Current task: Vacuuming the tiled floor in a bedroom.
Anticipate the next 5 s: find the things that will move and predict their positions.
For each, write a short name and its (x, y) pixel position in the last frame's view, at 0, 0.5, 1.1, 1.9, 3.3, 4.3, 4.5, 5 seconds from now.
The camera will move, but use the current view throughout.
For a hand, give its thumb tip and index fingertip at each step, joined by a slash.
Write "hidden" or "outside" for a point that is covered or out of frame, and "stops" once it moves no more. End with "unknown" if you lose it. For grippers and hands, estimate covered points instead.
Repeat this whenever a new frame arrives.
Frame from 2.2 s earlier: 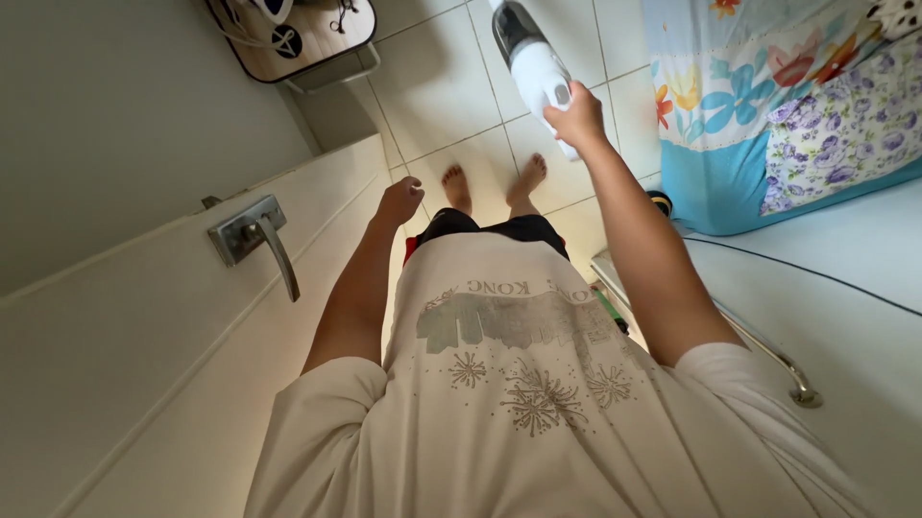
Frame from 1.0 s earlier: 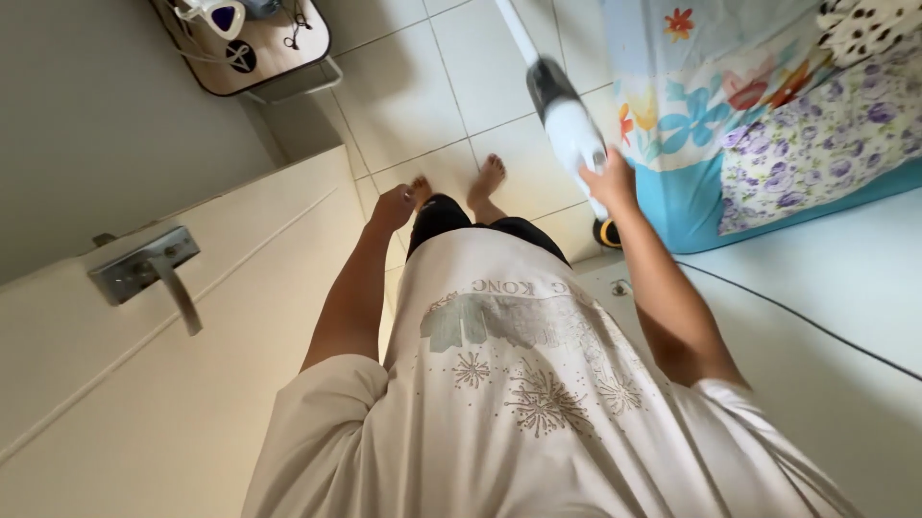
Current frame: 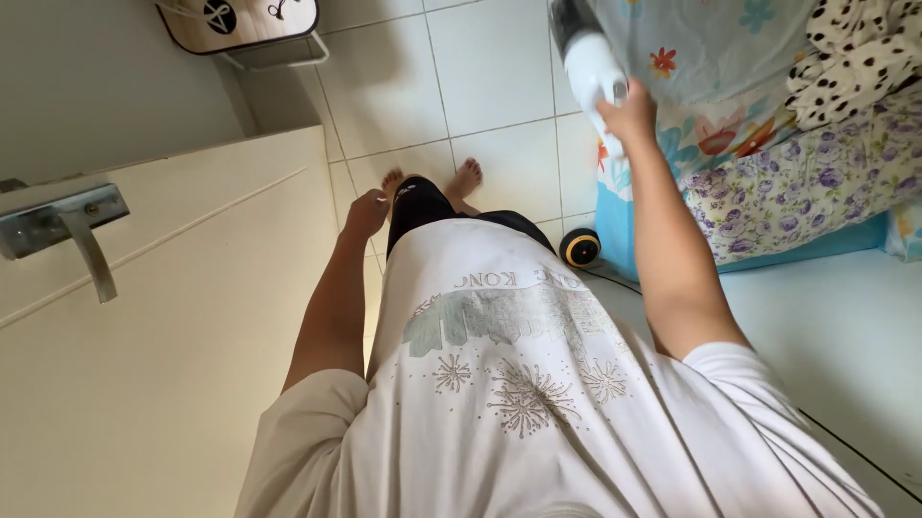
white stick vacuum cleaner: (585, 50) (605, 184) (634, 27) (602, 219) (538, 283) (514, 282) (507, 321) (491, 308)
left hand: (388, 200)/(384, 193) (422, 164)/(421, 156) (396, 197)/(392, 190) (436, 161)/(435, 151) (393, 247)/(392, 239) (378, 322)/(376, 311) (383, 319)/(383, 308) (383, 310)/(382, 299)
right hand: (600, 105)/(616, 91) (621, 241)/(633, 235) (644, 60)/(659, 51) (614, 279)/(622, 277) (532, 341)/(543, 331) (510, 330)/(522, 315) (505, 374)/(524, 353) (500, 364)/(515, 341)

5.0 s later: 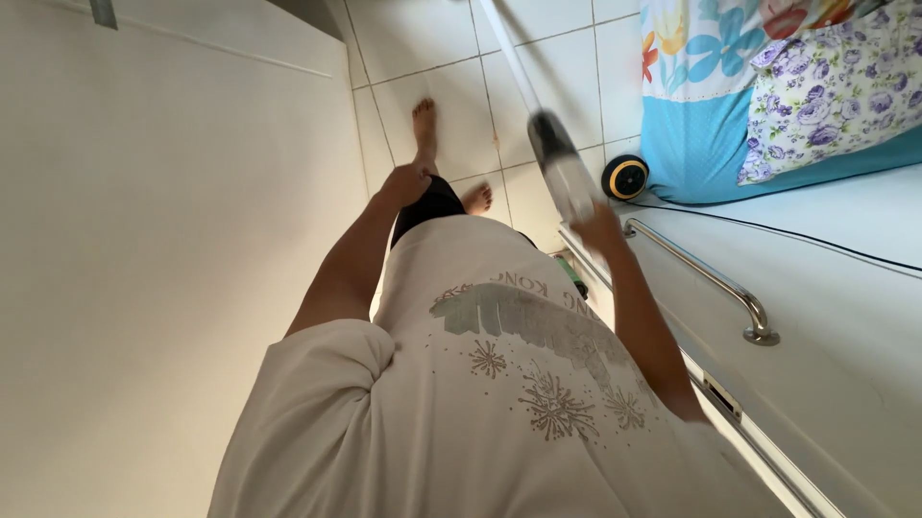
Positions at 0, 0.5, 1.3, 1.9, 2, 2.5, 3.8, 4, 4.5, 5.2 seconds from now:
white stick vacuum cleaner: (558, 160) (533, 162) (508, 146) (498, 187) (489, 186) (475, 216) (454, 334) (443, 329) (494, 430) (489, 482)
white door with metal lever handle: (158, 230) (158, 230) (159, 292) (155, 321) (154, 326) (154, 341) (206, 469) stops
left hand: (429, 180)/(426, 172) (345, 196)/(341, 184) (291, 207)/(286, 194) (299, 244)/(295, 233) (298, 246)/(294, 235) (299, 259)/(294, 249) (344, 334)/(344, 324) (348, 345)/(347, 335) (369, 378)/(365, 365) (365, 387)/(358, 373)
right hand: (571, 224)/(585, 202) (552, 233)/(563, 206) (534, 209)/(545, 183) (534, 250)/(539, 218) (523, 247)/(527, 220) (512, 273)/(514, 245) (481, 388)/(490, 359) (469, 383)/(473, 358) (526, 495)/(530, 467) outside

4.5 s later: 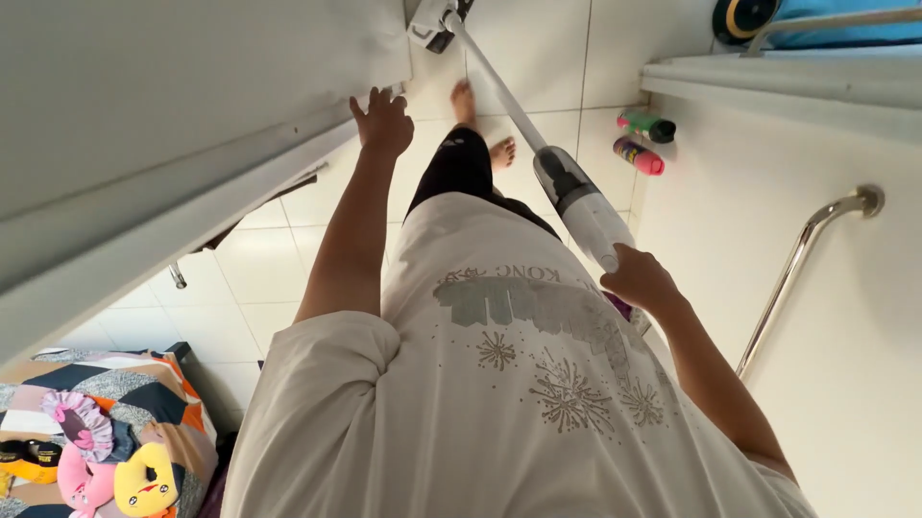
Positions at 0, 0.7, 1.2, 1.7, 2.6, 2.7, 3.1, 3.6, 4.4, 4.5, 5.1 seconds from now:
white stick vacuum cleaner: (573, 196) (545, 276) (503, 284) (536, 328) (525, 172) (534, 196) (545, 322) (567, 182) (595, 144) (595, 98) (608, 166)
left hand: (405, 121)/(401, 104) (397, 132)/(391, 110) (395, 205)/(392, 188) (406, 199)/(408, 184) (405, 194)/(404, 181) (406, 191)/(406, 179) (428, 174)/(429, 161) (444, 172)/(445, 160) (493, 133)/(495, 121) (491, 117)/(491, 107) outside
right hand: (605, 279)/(611, 253) (566, 361)/(578, 330) (507, 351)/(526, 341) (538, 400)/(553, 390) (520, 240)/(541, 229) (529, 266)/(552, 256) (538, 390)/(555, 382) (559, 249)/(574, 239) (591, 214)/(616, 196) (588, 171)/(615, 153) (594, 251)/(617, 238)

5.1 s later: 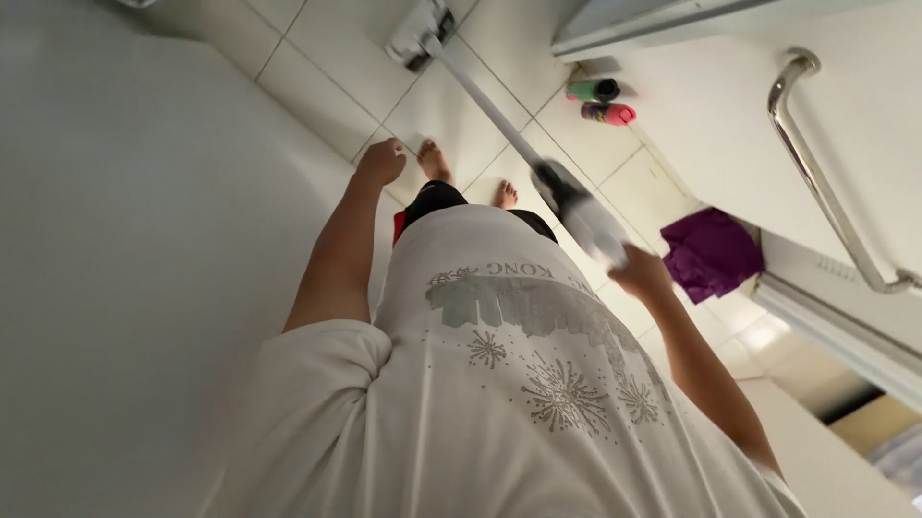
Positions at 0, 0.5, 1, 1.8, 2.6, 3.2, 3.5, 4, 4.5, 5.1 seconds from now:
white stick vacuum cleaner: (569, 201) (612, 297) (570, 196) (544, 134) (566, 32) outside (590, 5) outside (623, 77) (577, 58)
left hand: (405, 156)/(400, 146) (456, 139)/(455, 130) (419, 141)/(417, 132) (392, 133)/(391, 126) (405, 117)/(401, 110) (429, 108)/(425, 109) (433, 103)/(423, 99) (433, 113)/(429, 111) (442, 115)/(435, 116) (454, 158)/(447, 150)
right hand: (611, 272)/(622, 242) (643, 372)/(656, 353) (587, 262)/(591, 263) (546, 202)/(549, 197) (569, 92)/(570, 91) (616, 48)/(617, 36) (612, 77)/(622, 55) outside (668, 143)/(674, 115) (614, 123)/(622, 95)

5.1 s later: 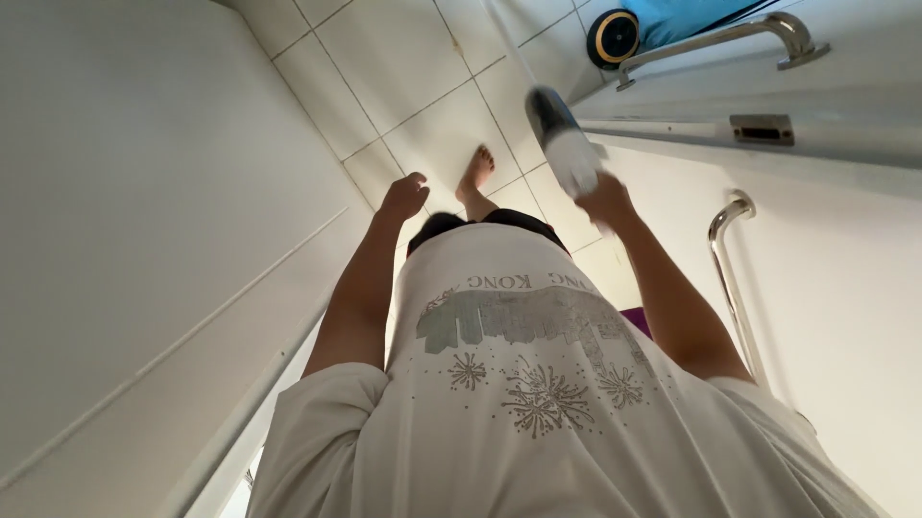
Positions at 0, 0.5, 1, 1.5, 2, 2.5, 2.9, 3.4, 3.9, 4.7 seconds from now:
white stick vacuum cleaner: (559, 135) (573, 226) (596, 257) (593, 295) (594, 338) (626, 383) (601, 374) (559, 410) (543, 450) (565, 465)
left hand: (427, 189)/(424, 179) (413, 294)/(407, 285) (430, 310)/(426, 300) (495, 314)/(492, 302) (455, 357)/(448, 348) (487, 341)/(484, 334) (481, 367)/(475, 355) (452, 439)/(445, 429) (461, 483)/(455, 475) (499, 477)/(491, 466)
right hand: (577, 202)/(591, 180) (590, 282)/(604, 266) (608, 304)/(628, 290) (597, 326)/(597, 326) (613, 371)/(611, 361) (658, 444)/(662, 421) (629, 425)/(634, 395) (590, 452)/(589, 422) (572, 487)/(575, 461) (606, 502)/(603, 476)

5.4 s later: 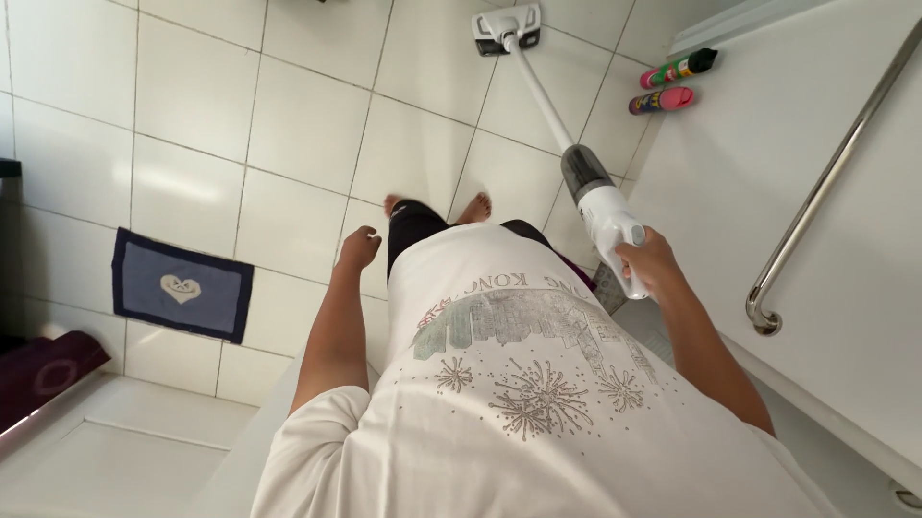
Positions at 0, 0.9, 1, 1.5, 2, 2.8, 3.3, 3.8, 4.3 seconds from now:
white stick vacuum cleaner: (594, 191) (498, 168) (489, 176) (459, 167) (403, 179) (207, 81) (80, 48) outside outside
left hand: (380, 236)/(374, 229) (314, 248)/(311, 241) (308, 249)/(305, 243) (294, 210)/(294, 201) (268, 266)/(268, 260) (259, 223)/(256, 221) (208, 161)/(213, 156) outside outside
right hand: (616, 248)/(623, 234) (518, 220)/(526, 216) (506, 231)/(516, 224) (479, 223)/(485, 209) (450, 234)/(456, 217) (243, 73)/(267, 88) (103, 22)/(125, 41) outside outside

